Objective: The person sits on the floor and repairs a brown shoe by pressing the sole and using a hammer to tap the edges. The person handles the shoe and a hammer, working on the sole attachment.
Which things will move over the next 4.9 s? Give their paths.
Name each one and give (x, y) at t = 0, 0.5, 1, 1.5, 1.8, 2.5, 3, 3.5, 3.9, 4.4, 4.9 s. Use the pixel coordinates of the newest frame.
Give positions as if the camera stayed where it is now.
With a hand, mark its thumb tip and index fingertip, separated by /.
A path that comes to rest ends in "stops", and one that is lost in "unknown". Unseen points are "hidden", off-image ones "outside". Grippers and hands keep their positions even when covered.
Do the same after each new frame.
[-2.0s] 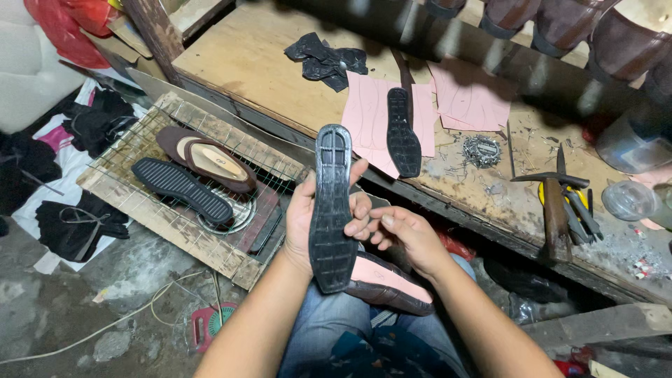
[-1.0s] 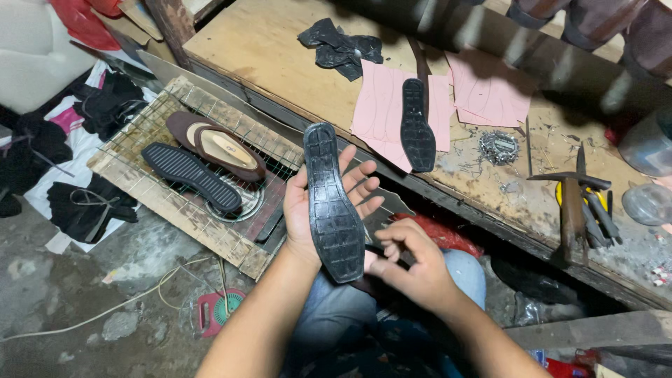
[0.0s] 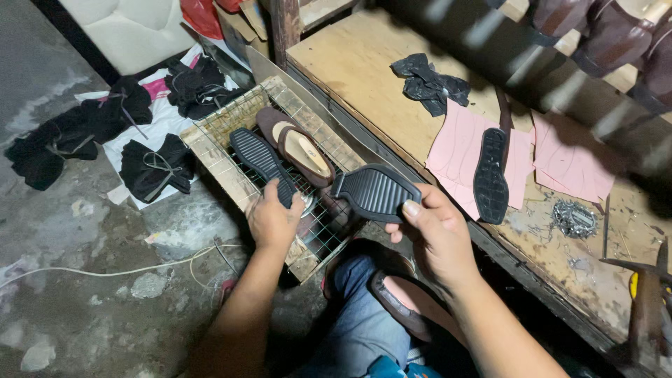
black rubber sole: (375, 192) (280, 132) (267, 166) stops
black rubber sole: (262, 165) (203, 185) (220, 204) (212, 227) (226, 251) hidden hidden hidden hidden hidden hidden
left hand: (303, 189)/(277, 172) (176, 213)/(183, 184) (211, 206)/(237, 204) (179, 209)/(215, 192) (231, 222)/(232, 223) (289, 219)/(276, 200) (300, 216)/(285, 197) (303, 214)/(281, 192) (308, 212)/(281, 186) (308, 204)/(284, 191) (275, 178)/(289, 181)
right hand: (411, 205)/(399, 197) (292, 144)/(290, 135) (286, 193)/(286, 186) (337, 214)/(335, 209) (450, 240)/(443, 235) (489, 283)/(493, 274) (434, 253)/(443, 220) (425, 227)/(430, 199) (421, 226)/(432, 204) (419, 225)/(433, 204) (419, 227)/(435, 210)

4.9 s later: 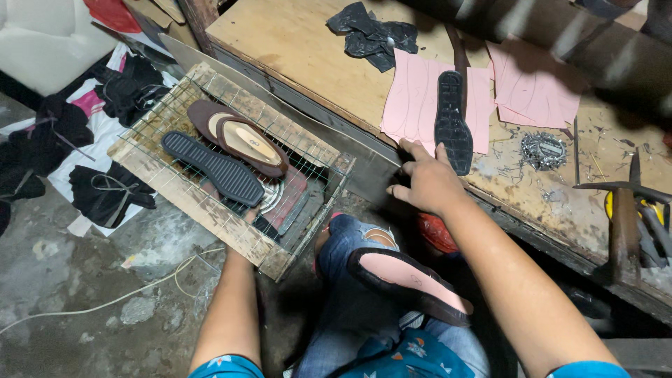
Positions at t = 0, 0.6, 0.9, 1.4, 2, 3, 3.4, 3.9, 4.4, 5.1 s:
black rubber sole: hidden hidden hidden hidden hidden hidden (184, 276) (410, 239) (462, 257) (392, 274)
brown shoe with pink underside: (410, 286) (410, 286) (410, 286) (410, 286) (410, 286) (410, 286) (410, 286) (410, 286) (414, 264) (385, 251)
left hand: (227, 176)/(244, 175) (215, 189)/(229, 189) (215, 190)/(231, 189) (208, 192)/(224, 185) (199, 187)/(226, 181) (259, 202)/(244, 197) (172, 266)/(162, 274) (350, 243)/(335, 228) (387, 235)/(375, 214) (360, 229)/(373, 190)
right hand: (389, 193)/(403, 172) (389, 196)/(406, 183) (390, 197)/(406, 184) (391, 198)/(408, 186) (391, 197)/(409, 187) (391, 199)/(407, 187) (387, 211)/(390, 187) (422, 240)/(415, 230) (491, 267)/(479, 249) (404, 270)/(397, 255)

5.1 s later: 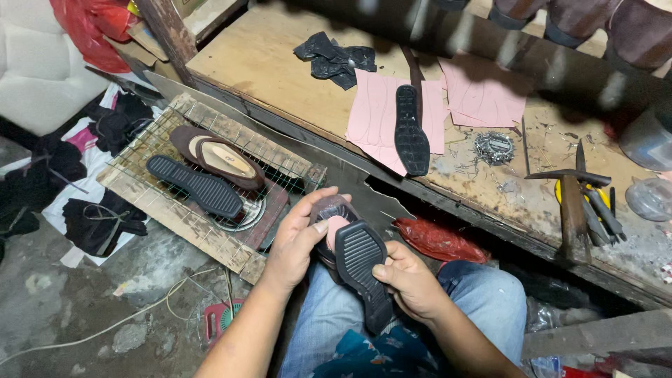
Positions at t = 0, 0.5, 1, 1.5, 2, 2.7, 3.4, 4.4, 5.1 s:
black rubber sole: (365, 271) (351, 261) (345, 258) (345, 258) (343, 260) (342, 260) (328, 214) (301, 222) (312, 307)
brown shoe with pink underside: (338, 237) (322, 229) (320, 233) (321, 233) (320, 234) (318, 234) (319, 237) (297, 238) (308, 281)
left hand: (324, 226)/(335, 190) (320, 228)/(327, 186) (338, 234)/(329, 193) (336, 232)/(330, 196) (335, 228)/(329, 195) (330, 227)/(327, 197) (293, 171)/(297, 170) (283, 198)/(280, 193) (273, 355)/(282, 298)
right hand: (375, 266)/(369, 253) (364, 257)/(358, 247) (361, 257)/(354, 247) (360, 258)/(356, 248) (360, 257)/(354, 246) (358, 258)/(351, 246) (361, 269)/(354, 237) (333, 280)/(342, 233) (362, 293)/(358, 270)

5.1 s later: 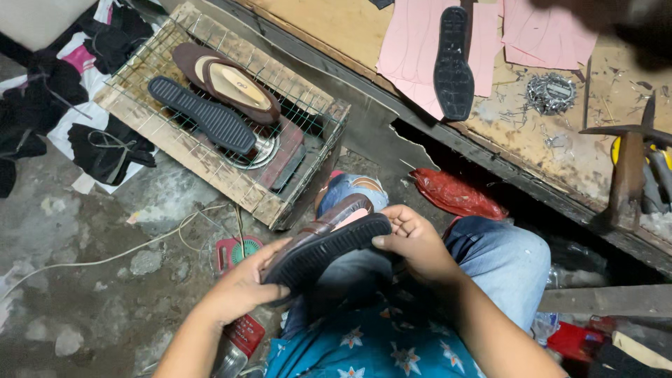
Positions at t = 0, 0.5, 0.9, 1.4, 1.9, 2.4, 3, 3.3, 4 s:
black rubber sole: (326, 252) (338, 235) (336, 232) (365, 243) (356, 250) (352, 246) (349, 247) (350, 248) (403, 226)
brown shoe with pink underside: (326, 227) (330, 218) (330, 213) (355, 215) (352, 213) (346, 215) (343, 215) (352, 203) (394, 213)
left hand: (286, 295)/(295, 241) (324, 279)/(320, 225) (324, 270)/(326, 225) (337, 208)/(345, 194) (356, 172)/(377, 162) (348, 177)/(369, 164) (347, 181)/(368, 166) (356, 205)/(365, 167) (391, 236)/(397, 195)
right hand: (379, 242)/(376, 219) (376, 216)/(371, 195) (375, 209)/(369, 187) (403, 225)/(393, 200) (388, 243)/(382, 204) (383, 234)/(387, 204) (378, 229)/(386, 205) (380, 232)/(396, 204) (407, 237)/(409, 206)

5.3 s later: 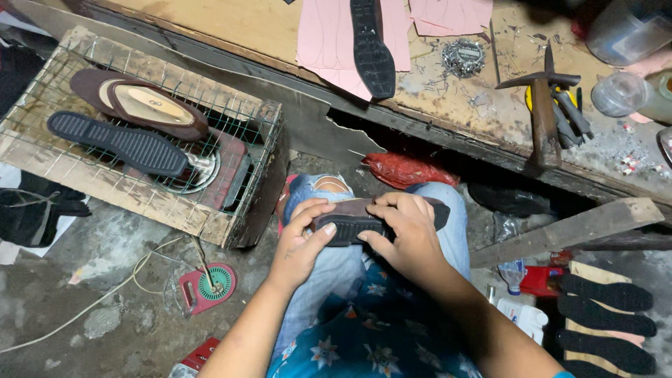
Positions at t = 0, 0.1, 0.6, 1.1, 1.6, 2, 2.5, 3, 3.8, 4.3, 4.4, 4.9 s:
black rubber sole: (368, 228) (371, 227) (369, 228) (369, 227) (372, 223) (371, 225) (378, 225) (387, 227) (380, 228) stops
brown shoe with pink underside: (362, 209) (366, 208) (368, 208) (367, 208) (360, 207) (372, 205) (380, 207) (383, 209) (385, 212) stops
left hand: (331, 232)/(333, 210) (331, 229)/(332, 207) (334, 229)/(333, 201) (335, 228)/(332, 203) (344, 229)/(333, 206) (339, 228)/(331, 204) (385, 229)/(372, 192) (384, 228)/(374, 198) (400, 244)/(391, 194) (407, 241)/(398, 205) stops
right hand: (364, 239)/(372, 209) (366, 238)/(373, 210) (379, 235)/(386, 212) (377, 228)/(386, 199) (356, 228)/(363, 210) (399, 227)/(404, 196) (396, 224)/(403, 212) (409, 227)/(417, 203) (405, 228)/(426, 208) (423, 233)/(428, 221) (422, 231)/(432, 222) (415, 235)/(429, 212)

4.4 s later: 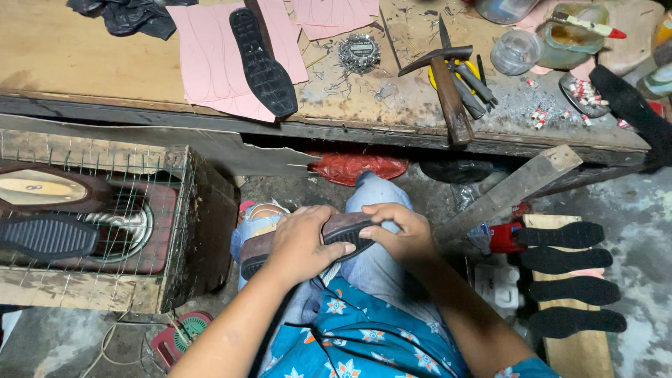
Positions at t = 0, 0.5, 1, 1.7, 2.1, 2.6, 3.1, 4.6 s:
black rubber sole: (326, 242) (326, 246) (300, 229) (310, 253) (308, 250) (313, 245) (307, 250) (311, 257)
brown shoe with pink underside: (326, 227) (326, 231) (295, 204) (308, 232) (308, 233) (312, 230) stops
left hand: (350, 252)/(334, 219) (352, 252)/(332, 222) (257, 234)/(254, 217) (309, 254)/(304, 241) (312, 247)/(308, 234) (310, 244)/(300, 242) (302, 247)/(310, 230) (327, 249)/(314, 235)
right hand: (368, 234)/(374, 222) (363, 239)/(371, 212) (347, 252)/(342, 202) (328, 250)/(329, 239) (325, 243)/(327, 234) (326, 246)/(330, 214) (342, 257)/(345, 226) (349, 248)/(357, 233)

